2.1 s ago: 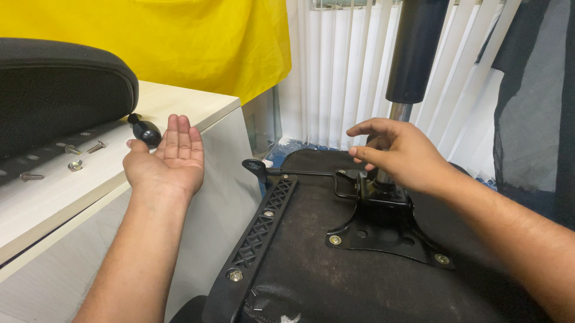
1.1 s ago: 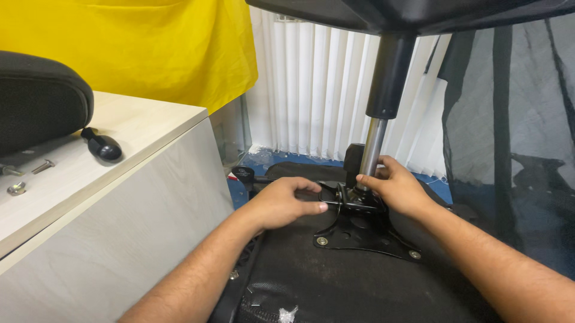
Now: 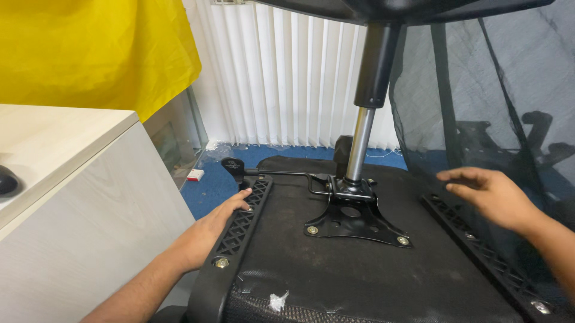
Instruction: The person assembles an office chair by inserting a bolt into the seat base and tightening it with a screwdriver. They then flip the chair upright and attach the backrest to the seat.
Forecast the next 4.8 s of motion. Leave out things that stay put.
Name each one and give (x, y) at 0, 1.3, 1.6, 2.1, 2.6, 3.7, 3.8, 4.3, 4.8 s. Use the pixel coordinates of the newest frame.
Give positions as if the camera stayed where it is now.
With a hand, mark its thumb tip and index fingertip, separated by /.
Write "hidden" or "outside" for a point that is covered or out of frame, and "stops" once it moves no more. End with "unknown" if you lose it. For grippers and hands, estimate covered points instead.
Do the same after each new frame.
black office chair seat with armrests and wheeled base: (352, 240) (352, 242) (354, 227) (361, 195) (358, 162) (333, 149) (331, 149) (325, 156) (325, 161)
left hand: (244, 234)/(249, 205) (238, 222)/(247, 200) (244, 213)/(251, 186) (243, 209)/(248, 182) (248, 195)/(241, 164) (255, 173)/(244, 162) (255, 172)/(250, 162) (254, 177)/(250, 174) (259, 178)/(248, 178)
right hand: (447, 188)/(443, 178) (469, 242)/(467, 216) (455, 227)/(453, 200) (438, 212)/(431, 187) (429, 186)/(420, 164) (404, 157)/(400, 146) (401, 157)/(398, 147) (389, 157)/(389, 155) (384, 159)/(388, 160)

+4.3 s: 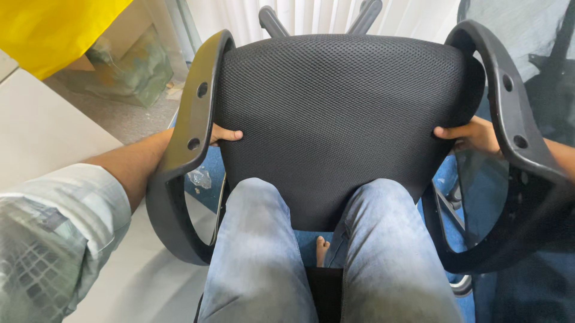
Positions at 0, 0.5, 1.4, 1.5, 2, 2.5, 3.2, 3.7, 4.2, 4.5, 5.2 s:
black office chair seat with armrests and wheeled base: (340, 124) (339, 131) (331, 134) (330, 143) (329, 134) (327, 139) (327, 150) (326, 143) (333, 131) (325, 123) (317, 117)
left hand: (241, 134)/(240, 124) (246, 138)/(237, 129) (241, 141)/(233, 141) (247, 144)/(239, 148) (239, 130)/(225, 128) (243, 128)/(231, 129) (245, 136)/(236, 122) (182, 64)/(183, 67) (227, 210)/(193, 221) (231, 198)/(217, 215) (215, 174)/(206, 186)
right hand: (438, 129)/(438, 120) (428, 130)/(433, 124) (420, 127)/(420, 133) (417, 133)/(420, 143) (415, 130)/(421, 138) (417, 139)/(426, 133) (438, 118)/(443, 131) (424, 86)/(438, 104) (414, 50)/(435, 65) (408, 40)/(431, 48) (431, 172)/(449, 186)

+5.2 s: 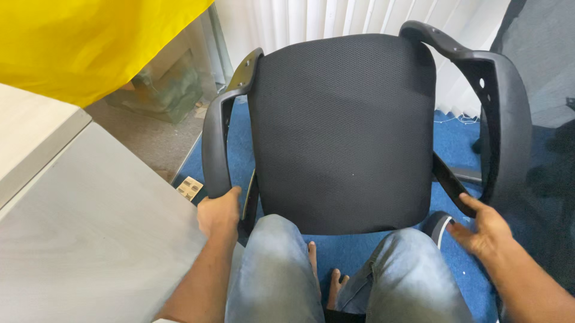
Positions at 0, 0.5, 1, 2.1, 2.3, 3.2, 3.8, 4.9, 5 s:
black office chair seat with armrests and wheeled base: (341, 136) (349, 134) (339, 130) (343, 164) (342, 169) (343, 141) (353, 144) (351, 157) (345, 142)
left hand: (239, 189)/(229, 200) (242, 153)/(230, 167) (237, 140)/(218, 140) (208, 116)/(227, 129) (222, 135)/(242, 145) (351, 202)/(354, 200) (279, 158)/(266, 152) (225, 156)/(217, 155) (221, 155)/(230, 154)
right hand: (459, 198)/(477, 213) (483, 176)/(509, 185) (488, 114)/(506, 123) (363, 208)/(388, 206) (343, 223)/(367, 219) (431, 203)/(435, 163) (382, 224)/(378, 227) (446, 186)/(486, 187) (448, 178)/(482, 178)

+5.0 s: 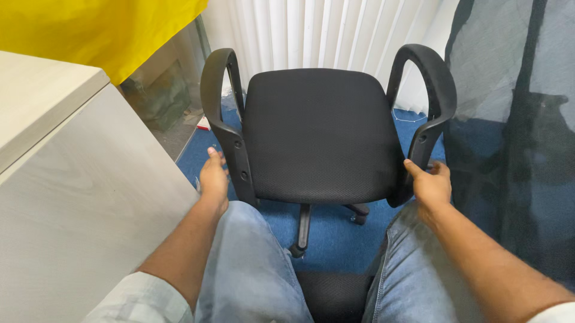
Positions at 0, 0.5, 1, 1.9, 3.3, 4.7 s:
black office chair seat with armrests and wheeled base: (321, 136) (323, 134) (320, 137) (321, 146) (311, 190) (311, 190)
left hand: (213, 149)/(220, 152) (238, 155)/(242, 157) (231, 154)/(234, 159) (248, 168)/(233, 177) unknown
right hand: (408, 162)/(438, 162) (409, 159)/(415, 160) (401, 169)/(422, 164) (407, 183)/(418, 186) outside outside

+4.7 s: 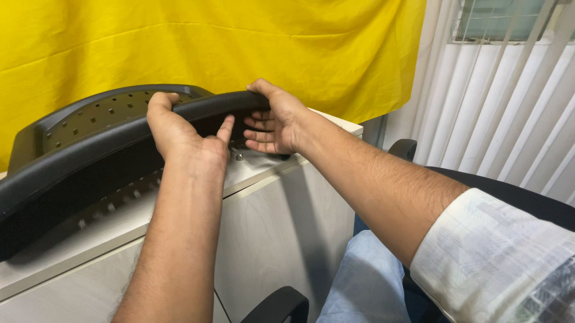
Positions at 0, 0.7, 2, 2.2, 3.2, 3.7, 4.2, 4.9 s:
black perforated chair backrest: (117, 148) (107, 133) (221, 60) (295, 45) outside (569, 143) (526, 168) (495, 189)
left hand: (171, 91)/(178, 100) (183, 120)/(188, 117) (322, 137)/(318, 124) (393, 152)/(385, 135) (494, 169)/(485, 160) (472, 193)/(472, 188) (456, 211)/(458, 225) (448, 267)/(447, 282)
right hand: (248, 86)/(250, 113) (249, 96)/(244, 116) (373, 120)/(361, 120) (434, 135)/(418, 134) outside (569, 246)/(554, 237) (563, 267)/(552, 256) (564, 302)/(543, 290)

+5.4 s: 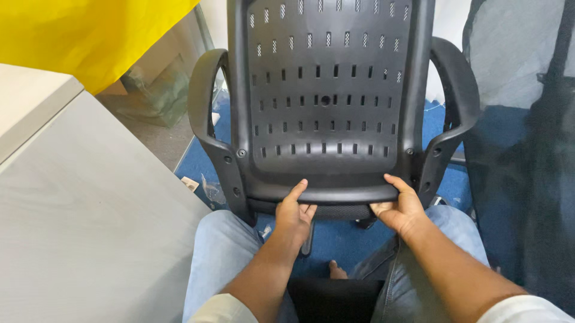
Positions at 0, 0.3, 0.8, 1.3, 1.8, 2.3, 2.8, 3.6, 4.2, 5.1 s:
left hand: (305, 183)/(301, 182) (302, 181)/(302, 181) (309, 180)/(308, 184) (305, 182)/(300, 188) (297, 192)/(291, 209) (186, 132)/(210, 137) (178, 121)/(215, 119) (207, 144)/(233, 146) (203, 143)/(232, 139) (206, 142)/(234, 147)
right hand: (383, 175)/(373, 176) (414, 194)/(411, 203) (503, 131)/(437, 136) (496, 121)/(441, 123) (465, 115)/(435, 107) (472, 115)/(439, 107) (482, 116)/(443, 108) (466, 122)/(433, 118) (488, 128)/(447, 122) (464, 131)/(440, 125)

